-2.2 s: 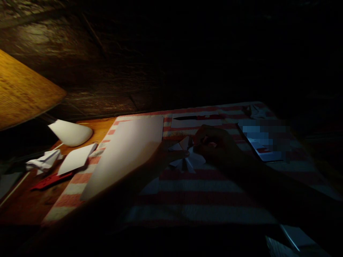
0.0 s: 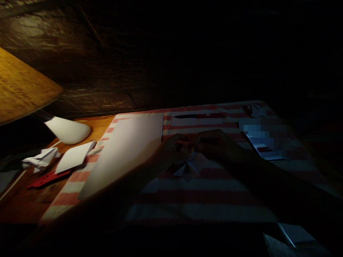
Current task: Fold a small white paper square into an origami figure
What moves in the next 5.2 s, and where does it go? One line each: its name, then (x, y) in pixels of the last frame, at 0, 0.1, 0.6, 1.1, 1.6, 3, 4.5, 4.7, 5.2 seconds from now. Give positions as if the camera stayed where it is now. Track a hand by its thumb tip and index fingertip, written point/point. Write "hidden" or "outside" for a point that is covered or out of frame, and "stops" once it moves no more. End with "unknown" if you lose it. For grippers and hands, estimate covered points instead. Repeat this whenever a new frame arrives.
left hand: (194, 157)/(189, 143) (194, 156)/(188, 142) (194, 154)/(187, 144) (195, 156)/(187, 144) (197, 157)/(186, 145) (194, 157)/(191, 156) (193, 154)/(187, 158) (190, 157)/(185, 160) (191, 155)/(184, 161)
right hand: (195, 149)/(192, 149) (193, 151)/(193, 148) (192, 145)/(195, 147) (190, 146)/(195, 150) (189, 146)/(195, 151) (191, 150)/(198, 153) (189, 154)/(196, 151) (188, 158)/(194, 154) (190, 155)/(193, 155)

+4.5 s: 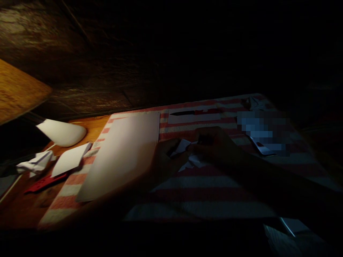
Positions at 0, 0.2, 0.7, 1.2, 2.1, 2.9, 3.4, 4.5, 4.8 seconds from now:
small white folded origami paper: (189, 153) (187, 153) (185, 155) (185, 156) (187, 147) (189, 145) (190, 153) (192, 158) (193, 159)
left hand: (190, 152)/(185, 156) (188, 154)/(183, 158) (189, 153)/(182, 159) (187, 156)/(184, 159) (187, 142)/(188, 142) (187, 142)/(184, 139) (187, 147)/(186, 143) (187, 156)/(191, 156) (185, 155)/(190, 156)
right hand: (187, 152)/(193, 148) (186, 156)/(192, 151) (187, 153)/(191, 152) (187, 153)/(194, 153) (191, 136)/(197, 141) (186, 149)/(188, 147) (188, 155)/(193, 156) (189, 162)/(192, 161) (188, 158)/(192, 159)

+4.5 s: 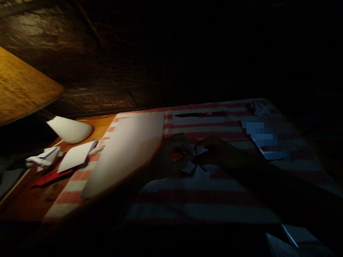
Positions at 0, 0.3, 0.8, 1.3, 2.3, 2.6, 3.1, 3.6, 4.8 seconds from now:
small white folded origami paper: (196, 160) (196, 160) (196, 159) (196, 155) (192, 153) (194, 154) (194, 154) (191, 156) (190, 148)
left hand: (190, 158)/(194, 157) (188, 157)/(193, 157) (185, 154)/(193, 156) (185, 152)/(193, 152) (188, 145)/(183, 143) (189, 147)/(185, 144) (192, 148)/(185, 142) (188, 145)/(184, 150) (189, 141)/(186, 142)
right hand: (193, 164)/(195, 163) (192, 160)/(195, 161) (190, 159)/(195, 160) (190, 152)/(201, 153) (189, 154)/(190, 155) (189, 152)/(191, 154) (189, 151)/(193, 155) (185, 152)/(189, 155) (187, 146)/(191, 148)

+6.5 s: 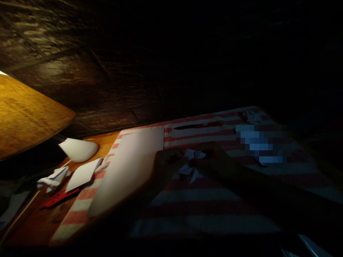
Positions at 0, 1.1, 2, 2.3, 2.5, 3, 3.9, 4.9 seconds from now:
small white folded origami paper: (192, 164) (193, 164) (199, 165) (200, 165) (200, 166) (194, 162) (187, 160) (185, 151)
left hand: (190, 159)/(183, 167) (189, 163)/(184, 167) (184, 150)/(182, 160) (189, 161)/(182, 168) (187, 160)/(181, 168) (195, 169)/(189, 158) (190, 158)/(186, 153) (189, 157)/(187, 152)
right hand: (189, 167)/(191, 163) (187, 166)/(192, 167) (193, 165)/(197, 162) (192, 163)/(194, 160) (192, 164)/(195, 162) (188, 162)/(194, 163) (192, 165)/(190, 154) unknown

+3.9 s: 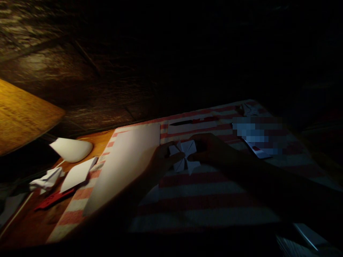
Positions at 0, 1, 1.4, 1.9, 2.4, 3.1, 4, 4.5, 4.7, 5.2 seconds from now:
small white folded origami paper: (184, 156) (181, 147) (180, 151) (183, 146) (178, 147) (179, 149) (181, 150) (179, 151) (182, 154) (183, 155)
left hand: (186, 154)/(182, 149) (185, 153)/(183, 148) (177, 151)/(175, 144) (179, 145)/(176, 138) (178, 146)/(175, 142) (181, 151)/(177, 147) (180, 147)/(177, 140) (178, 146)/(173, 144) (178, 146)/(176, 144) (185, 152)/(176, 142)

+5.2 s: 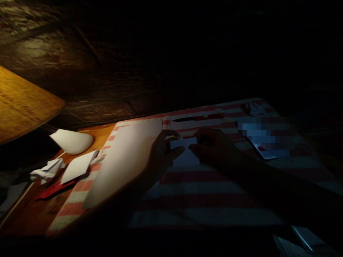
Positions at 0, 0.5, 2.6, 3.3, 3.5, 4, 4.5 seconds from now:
small white folded origami paper: (185, 151) (186, 150) (180, 149) (182, 153) (182, 147) (187, 146) (183, 139)
left hand: (187, 149)/(178, 138) (188, 146)/(186, 141) (179, 142)/(178, 144) (181, 145)/(180, 140) (181, 140)/(180, 139) (187, 149)/(186, 143) (180, 145)/(177, 132)
right hand: (190, 148)/(194, 145) (192, 143)/(195, 139) (196, 154)/(183, 134) (194, 165)/(187, 155) (196, 152)/(189, 150) (196, 141)/(194, 142) (196, 148)/(189, 145)

